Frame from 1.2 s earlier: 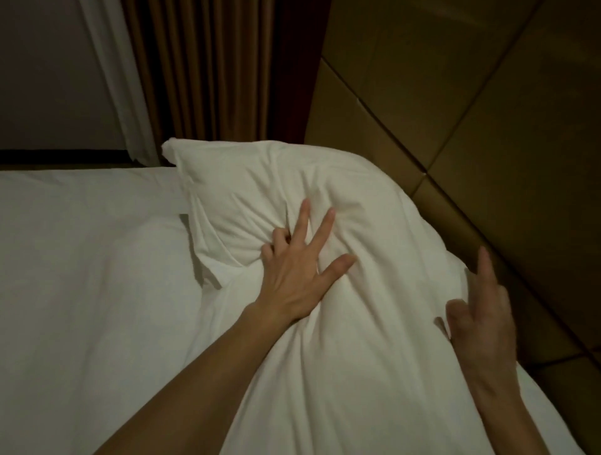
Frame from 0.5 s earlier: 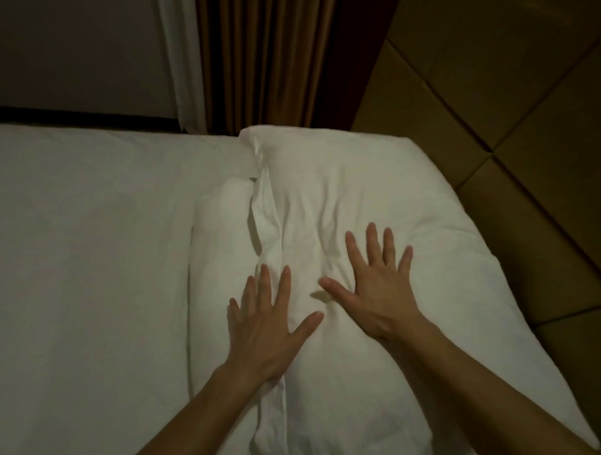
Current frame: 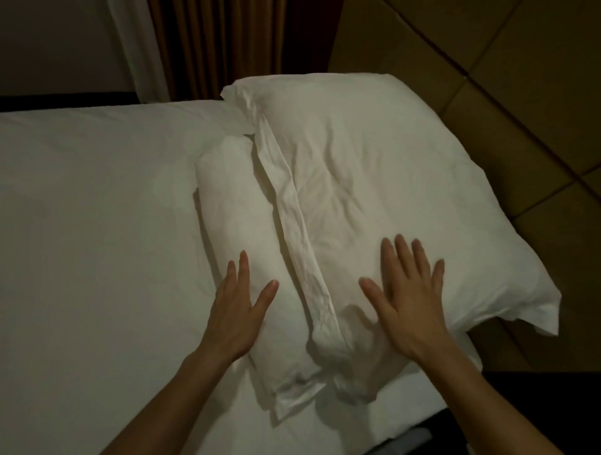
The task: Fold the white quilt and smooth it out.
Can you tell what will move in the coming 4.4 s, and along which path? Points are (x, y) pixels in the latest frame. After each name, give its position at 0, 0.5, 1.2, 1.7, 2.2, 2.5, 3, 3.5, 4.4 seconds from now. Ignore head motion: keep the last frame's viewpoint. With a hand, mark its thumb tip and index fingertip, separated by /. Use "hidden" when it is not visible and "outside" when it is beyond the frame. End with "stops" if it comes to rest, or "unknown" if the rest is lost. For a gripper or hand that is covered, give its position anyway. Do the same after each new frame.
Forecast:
large white pillow: (385, 220) (382, 206) (376, 202) (376, 202) (340, 173) (341, 176) (318, 209) (316, 212) (316, 153)
left hand: (275, 282)/(244, 250) (300, 301)/(280, 265) (277, 228)/(245, 191) (320, 77)/(291, 67) (315, 73)/(296, 85) (295, 89)/(275, 106) (277, 139)/(258, 153) (274, 136)/(260, 155) (276, 52)/(263, 72)
right hand: (368, 277)/(388, 239) (340, 307)/(357, 267) (383, 232)/(388, 199) (366, 79)/(364, 67) (322, 73)/(322, 72) (313, 91)/(307, 90) (294, 126)/(296, 133) (288, 133)/(292, 153) (295, 45)/(296, 67)

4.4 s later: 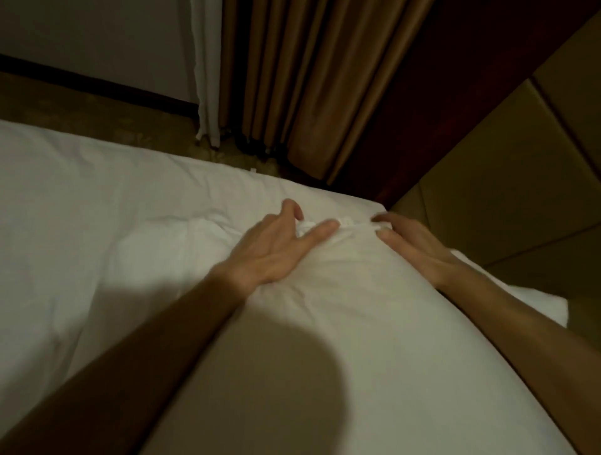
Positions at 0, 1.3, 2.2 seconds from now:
large white pillow: (347, 352) outside outside
left hand: (332, 219)/(304, 216) outside unknown
right hand: (377, 221)/(368, 218) outside unknown

